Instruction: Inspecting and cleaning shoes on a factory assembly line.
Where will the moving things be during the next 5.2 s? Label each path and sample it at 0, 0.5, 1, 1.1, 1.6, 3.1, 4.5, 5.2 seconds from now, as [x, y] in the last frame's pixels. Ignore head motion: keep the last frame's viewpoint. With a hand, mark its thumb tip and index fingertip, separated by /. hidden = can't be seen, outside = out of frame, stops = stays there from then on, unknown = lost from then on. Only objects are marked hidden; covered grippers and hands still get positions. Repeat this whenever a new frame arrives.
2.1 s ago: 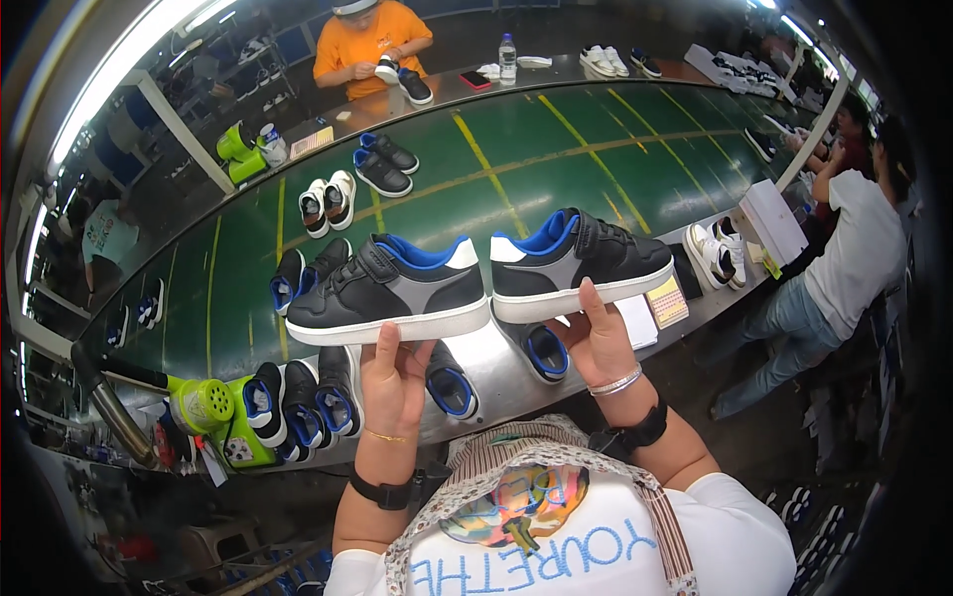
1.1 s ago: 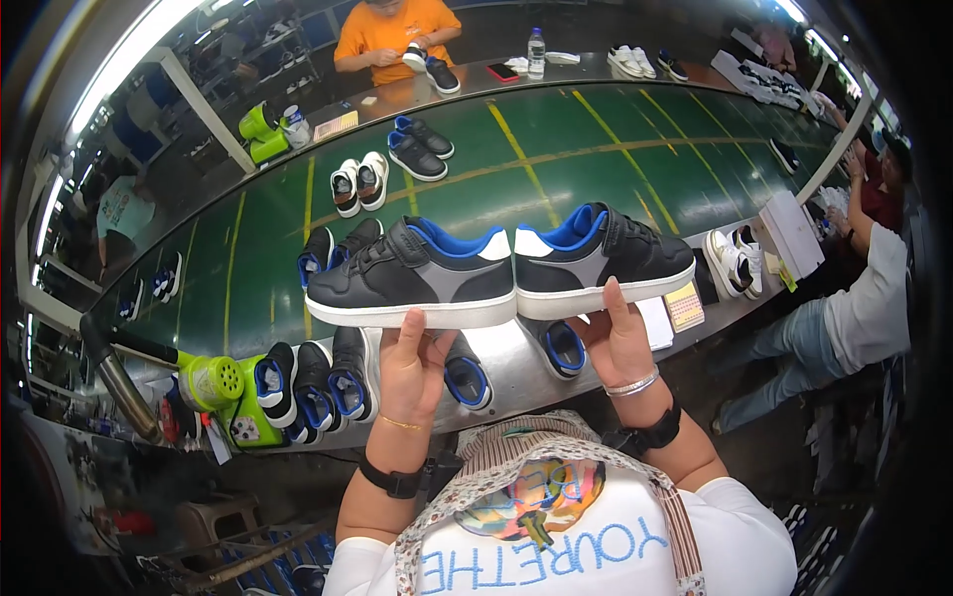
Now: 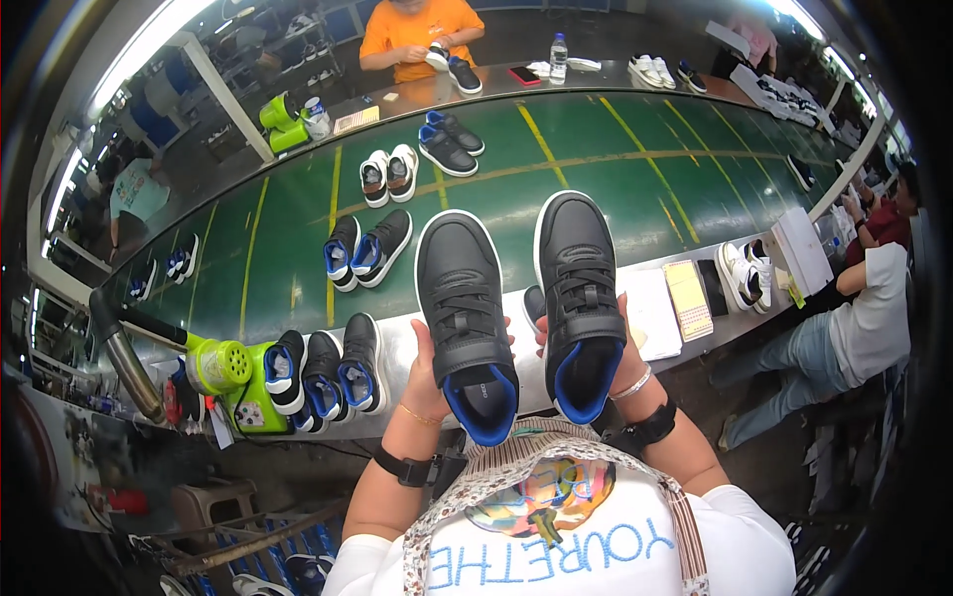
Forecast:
black sneaker with blue lining: [465, 320] [466, 325] [455, 335] [456, 334] [451, 331] hidden [387, 405] [386, 406]
black sneaker with blue lining: [579, 302] [550, 319] [557, 324] [557, 324] [551, 321] hidden [458, 388] [456, 387]
thread snips: hidden hidden hidden hidden hidden [596, 325] [503, 397] [493, 392]
left hand: [407, 318]/[488, 307] [407, 326]/[485, 316] [456, 340]/[470, 322] [473, 347]/[474, 326] [418, 330]/[454, 314] unknown
right hand: [631, 291]/[558, 296] [606, 308]/[527, 314] [547, 343]/[534, 318] [550, 354]/[538, 332] [537, 334]/[522, 321] [603, 334]/[603, 330] [520, 415]/[506, 378] [513, 411]/[496, 379]

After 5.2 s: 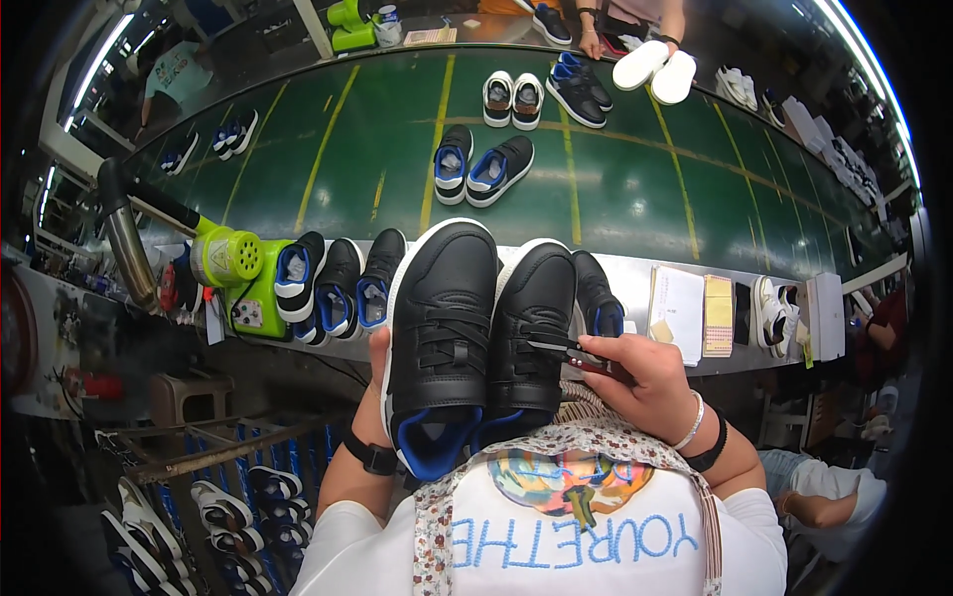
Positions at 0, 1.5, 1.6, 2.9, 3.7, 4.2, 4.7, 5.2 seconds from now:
black sneaker with blue lining: [442, 343] [436, 341] [436, 342] [412, 341] [404, 338] [397, 339] [380, 334] [345, 328]
black sneaker with blue lining: [529, 340] [526, 338] [526, 338] [506, 340] [497, 340] [492, 341] [472, 341] [429, 337]
thread snips: [578, 356] [571, 351] [571, 351] [550, 357] [513, 372] [519, 382] [594, 311] [577, 305]
left hand: [378, 326]/[455, 294] [368, 323]/[452, 289] [371, 325]/[455, 290] [344, 322]/[429, 292] [338, 313]/[426, 289] [334, 312]/[424, 291] [322, 310]/[404, 290] [307, 321]/[381, 315]
right hand: [591, 381]/[587, 343] [582, 379]/[580, 340] [582, 379]/[580, 341] [564, 382]/[562, 346] [524, 351]/[497, 327] [525, 356]/[506, 344] [555, 325]/[557, 334] [570, 317]/[584, 308]

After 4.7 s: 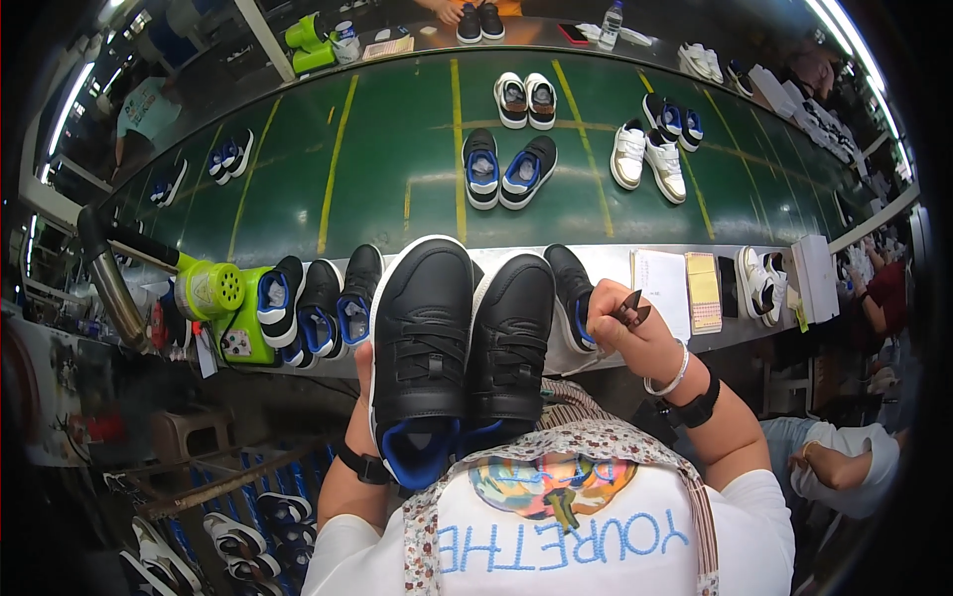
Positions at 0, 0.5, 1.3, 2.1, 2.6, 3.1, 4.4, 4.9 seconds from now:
black sneaker with blue lining: [421, 355] [381, 353] [449, 284] [512, 304] [544, 314] [432, 301] [401, 295] [401, 295]
black sneaker with blue lining: [509, 349] [463, 350] [525, 268] [569, 291] [590, 303] [482, 283] [446, 288] [446, 288]
pair of black sneakers with blue lining: [570, 295] [570, 295] hidden [519, 300] [382, 276] [294, 280] [276, 287] [276, 287]
thread snips: [628, 308] [594, 299] stops
left hand: [360, 339]/[436, 307] [339, 351]/[414, 335] [391, 252]/[463, 242] [528, 360]/[550, 323] [413, 344]/[397, 314] [304, 317]/[296, 292] [511, 357]/[504, 346] [511, 352]/[506, 338]
right hand: [594, 325]/[594, 333] [588, 311]/[599, 301] [474, 393]/[478, 336] unknown

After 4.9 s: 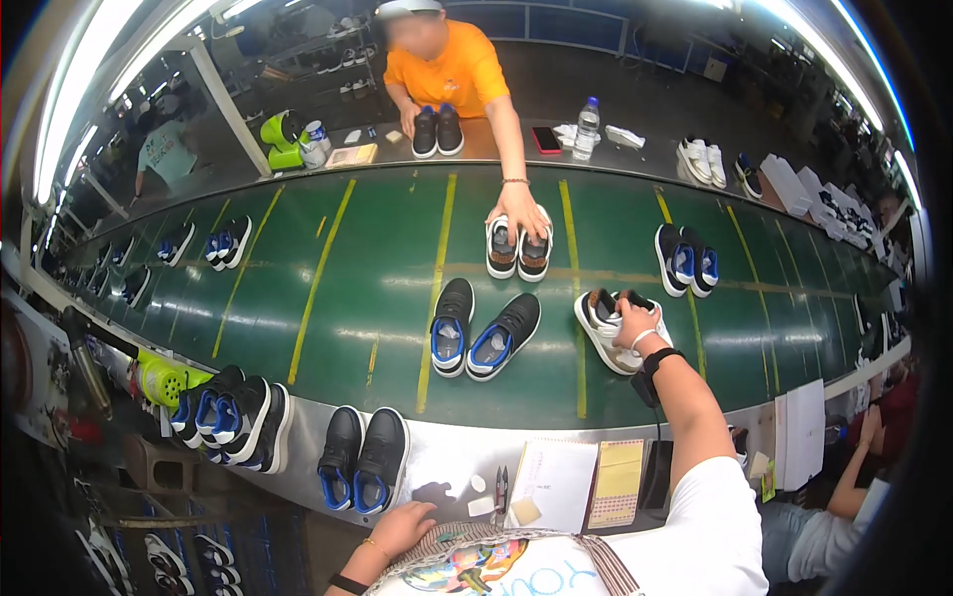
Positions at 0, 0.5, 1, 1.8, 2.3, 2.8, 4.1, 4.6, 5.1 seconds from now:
pair of white sneakers: [621, 328] [475, 513] [459, 501] [373, 519] [305, 498] [324, 482] [332, 498] [318, 499] [311, 500]
left hand: [433, 524]/[434, 509] [462, 520]/[495, 492] [446, 489]/[461, 476] [315, 465]/[388, 455] [283, 461]/[349, 451] [274, 455]/[341, 447] [290, 478]/[357, 455] [289, 471]/[350, 454] [295, 465]/[348, 452]
right hand: [618, 343]/[619, 312] [510, 486]/[492, 490] [491, 512]/[470, 503] [516, 538]/[530, 518] [509, 521]/[518, 500] [505, 519]/[525, 492] [631, 494]/[631, 495] [635, 490]/[636, 492] [497, 525]/[497, 518]

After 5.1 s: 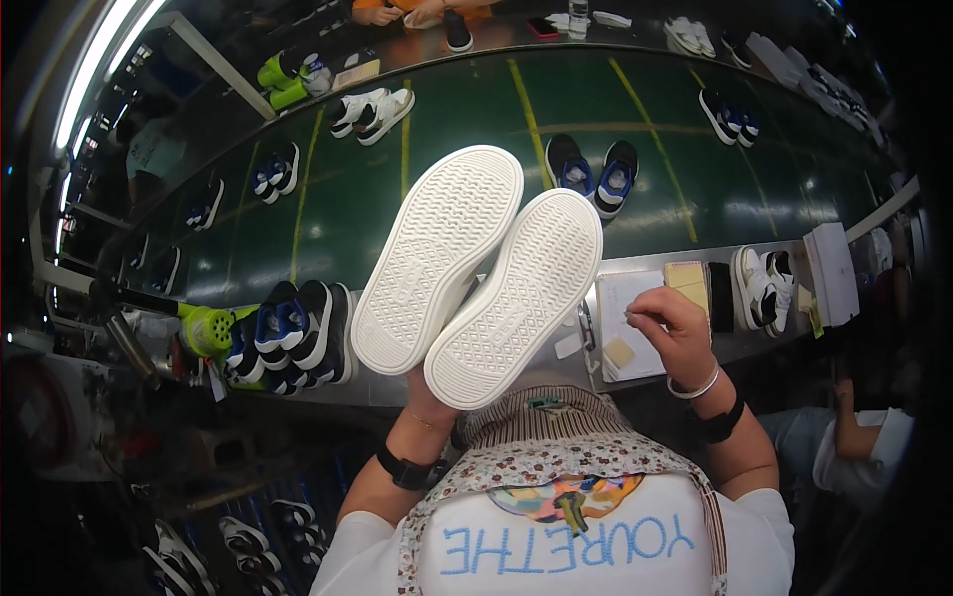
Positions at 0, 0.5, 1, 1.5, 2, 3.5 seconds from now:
pair of white sneakers: [476, 279] [465, 284] [465, 286] [456, 272] [458, 278] [314, 415]
tiny sticker: [628, 313] [520, 367] [510, 373] [514, 363] [472, 336] hidden
left hand: [409, 310]/[464, 282] [401, 323]/[454, 290] [399, 326]/[452, 296] [406, 328]/[451, 298] [402, 327]/[453, 297] [294, 490]/[305, 436]
right hand: [637, 320]/[636, 310] [548, 385]/[537, 365] [544, 391]/[526, 368] [544, 370]/[525, 355] [508, 348]/[485, 336] outside

